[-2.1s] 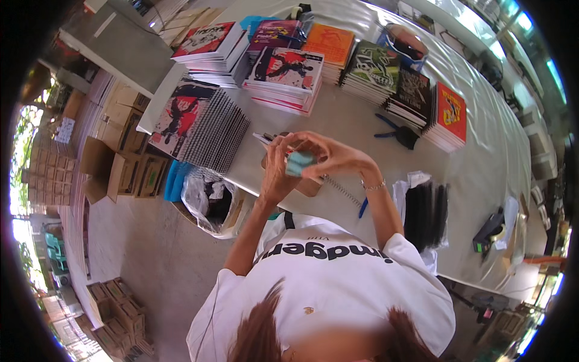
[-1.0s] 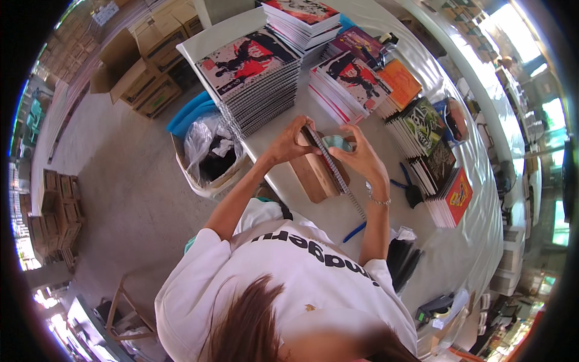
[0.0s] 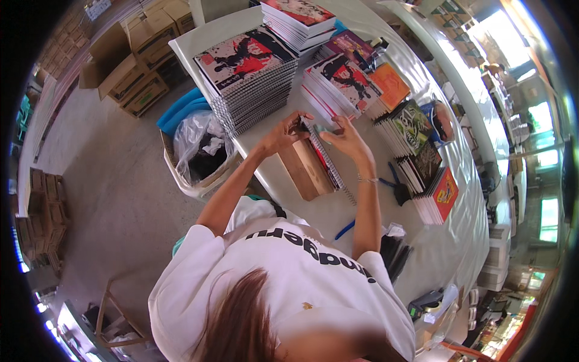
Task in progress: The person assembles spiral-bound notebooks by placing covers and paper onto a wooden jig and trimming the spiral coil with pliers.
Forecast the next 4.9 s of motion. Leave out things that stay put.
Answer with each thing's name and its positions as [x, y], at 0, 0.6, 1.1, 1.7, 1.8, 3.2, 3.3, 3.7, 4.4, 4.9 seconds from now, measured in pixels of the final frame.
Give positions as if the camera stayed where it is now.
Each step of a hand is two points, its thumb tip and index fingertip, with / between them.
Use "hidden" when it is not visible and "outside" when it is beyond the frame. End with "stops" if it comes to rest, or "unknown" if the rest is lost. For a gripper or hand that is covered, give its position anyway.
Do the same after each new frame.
green rubber pad: [324, 131] [335, 145] [343, 155] stops
blue-handled pliers: [345, 230] [345, 230] [345, 230] [354, 227] [357, 231] [295, 160] [296, 161] [309, 195] [354, 238] [354, 238]
red and black martial-arts notebook: [320, 154] [319, 155] [322, 166] [326, 165] [327, 166] [329, 167] [329, 168] [327, 167] [295, 51] [241, 56]
black spiral coil: [329, 163] [325, 161] [329, 165] [336, 166] [336, 167] [336, 166] [336, 167] [332, 163] [293, 13] [227, 33]
left hand: [309, 135]/[312, 117] [306, 136]/[312, 118] [307, 156]/[306, 149] [309, 156]/[312, 152] [308, 155]/[311, 150] [299, 153]/[310, 148] [299, 153]/[310, 148] [301, 152]/[311, 146] [243, 41]/[244, 36] [199, 48]/[200, 46]
right hand: [324, 132]/[336, 113] [316, 134]/[326, 118] [355, 204]/[367, 198] [345, 230]/[363, 240] [347, 229]/[363, 238] [284, 175]/[309, 166] [284, 176]/[309, 167] [307, 197]/[310, 198] [356, 82]/[365, 72] [287, 48]/[292, 46]

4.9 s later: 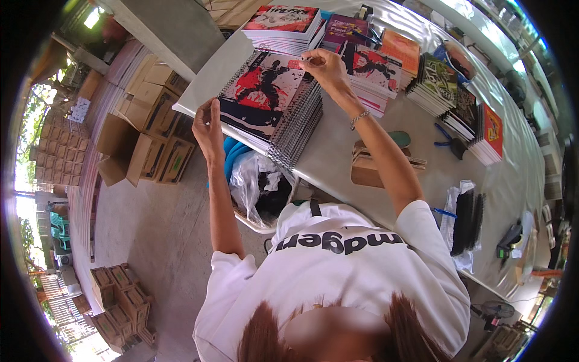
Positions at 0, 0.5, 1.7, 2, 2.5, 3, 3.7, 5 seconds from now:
red and black martial-arts notebook: [372, 64] [372, 64] [372, 64] [372, 64] [372, 64] [372, 64] [428, 115] [366, 146]
left hand: [215, 101]/[214, 99] [218, 105]/[220, 101] [220, 75]/[221, 69] [246, 61]/[248, 57] [250, 65]/[252, 55] [218, 56]/[222, 47] [351, 165]/[363, 160] [346, 128]/[337, 110]
right hand: [301, 62]/[303, 57] [316, 55]/[312, 61] [330, 76]/[329, 68] [304, 86]/[319, 78] [301, 84]/[321, 77] [382, 73]/[400, 71] [438, 130]/[443, 122] [475, 209]/[477, 207]

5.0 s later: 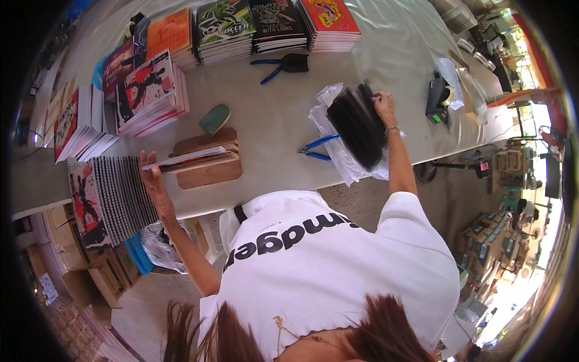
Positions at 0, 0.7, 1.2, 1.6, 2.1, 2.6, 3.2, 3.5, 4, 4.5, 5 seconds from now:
green rubber pad: [215, 119] [215, 119] [215, 119] [215, 119] [215, 119] [215, 119] [215, 119] [215, 119] [210, 122] [230, 106] [229, 127]
black spiral coil: [374, 101] [354, 89] [265, 134] [262, 136] [259, 140] [256, 142] [263, 143] [263, 148] [262, 150] [260, 136] [262, 139]
left hand: [156, 167]/[145, 153] [225, 163]/[195, 153] [243, 148]/[221, 145] [239, 146]/[222, 142] [240, 146]/[225, 142] [233, 148]/[224, 138] [234, 151]/[230, 135] [235, 155]/[234, 143] [236, 155]/[234, 145] [237, 152]/[231, 141] [233, 153]/[227, 145]
right hand: [372, 98]/[373, 93] [347, 82]/[345, 81] [251, 140]/[245, 135] [248, 140]/[243, 136] [245, 146]/[244, 139] [242, 143]/[241, 136] [245, 148]/[237, 140] [247, 154]/[240, 147] [215, 134]/[207, 113] [239, 112]/[229, 98] [240, 122]/[224, 118]

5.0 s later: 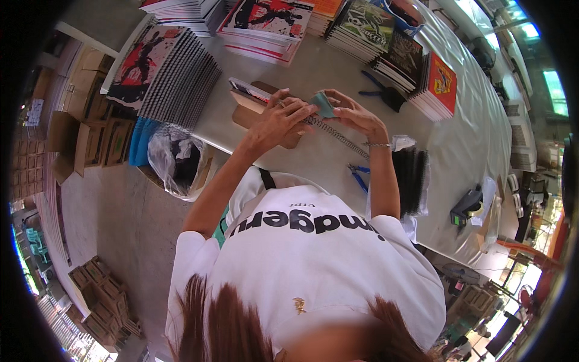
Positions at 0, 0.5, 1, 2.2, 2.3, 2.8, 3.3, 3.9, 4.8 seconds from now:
green rubber pad: [323, 105] [326, 118] [314, 124] [292, 113] [290, 113] [291, 117] [287, 102] [272, 94] [269, 82]
black spiral coil: [337, 135] [331, 129] [324, 138] [312, 140] [315, 138] [311, 139] [304, 129] [302, 127] [292, 112]
left hand: [305, 126]/[307, 116] [300, 121]/[285, 104] [290, 122]/[285, 108] [290, 127]/[284, 93] [291, 130]/[284, 91] [294, 128]/[279, 84] [284, 117]/[266, 75] [266, 104]/[250, 86] [256, 90]/[248, 74]
right hand: [333, 108]/[319, 94] [341, 129]/[317, 107] [326, 138]/[308, 112] [304, 138]/[289, 113] [299, 132]/[285, 109] [300, 132]/[286, 108] [298, 114]/[285, 98] [276, 110]/[269, 90] [271, 95]/[265, 80]

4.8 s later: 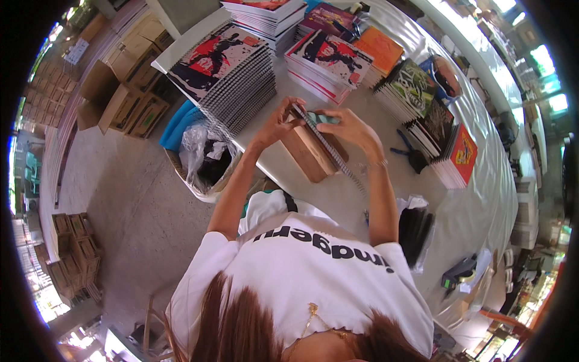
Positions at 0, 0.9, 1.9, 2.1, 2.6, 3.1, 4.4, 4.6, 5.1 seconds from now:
green rubber pad: [322, 119] [308, 104] [322, 109] [338, 127] stops
blue-handled pliers: [366, 217] [366, 217] [366, 217] [366, 217] [377, 225] [380, 227] [294, 169] [350, 208] [373, 221]
red and black martial-arts notebook: [318, 138] [320, 134] [322, 136] [328, 143] [328, 147] [331, 147] [332, 149] [328, 147] [313, 121]
black spiral coil: [331, 151] [331, 143] [329, 139] [333, 141] [338, 151] [341, 151] [342, 153] [340, 151] [327, 111]
left hand: [306, 122]/[304, 105] [303, 114]/[306, 98] [299, 114]/[302, 100] [303, 131]/[305, 120] [301, 133]/[302, 127] [304, 134]/[307, 127] [297, 137]/[307, 129] [300, 136]/[308, 127] [297, 110]/[310, 99]
right hand: [318, 130]/[315, 115] [311, 110]/[310, 103] [317, 115]/[317, 107] [363, 147]/[368, 138] [361, 222]/[377, 212] [376, 225]/[390, 226] [292, 154]/[288, 166] [341, 199]/[349, 201] [338, 122]/[341, 93]

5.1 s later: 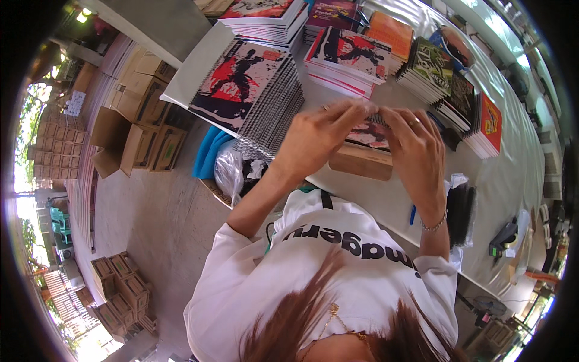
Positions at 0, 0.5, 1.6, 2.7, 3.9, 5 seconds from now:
red and black martial-arts notebook: [366, 129] [242, 62] [248, 76] stops
red and black martial-arts notebook: [351, 53] [351, 53] [362, 54] [417, 150] [366, 139] [359, 137]
black spiral coil: [373, 114] [280, 84] [272, 89] stops
black spiral coil: hidden hidden hidden hidden [481, 198] [418, 170]
left hand: [349, 122]/[361, 108] [209, 58]/[206, 52] [228, 80]/[224, 60] [337, 148]/[337, 131] [352, 145]/[334, 116] [391, 159]/[388, 149]
right hand: [391, 127]/[391, 99] [278, 39]/[297, 20] [392, 68]/[405, 66] [417, 166]/[426, 163] [481, 201]/[482, 195] [402, 165]/[407, 157]

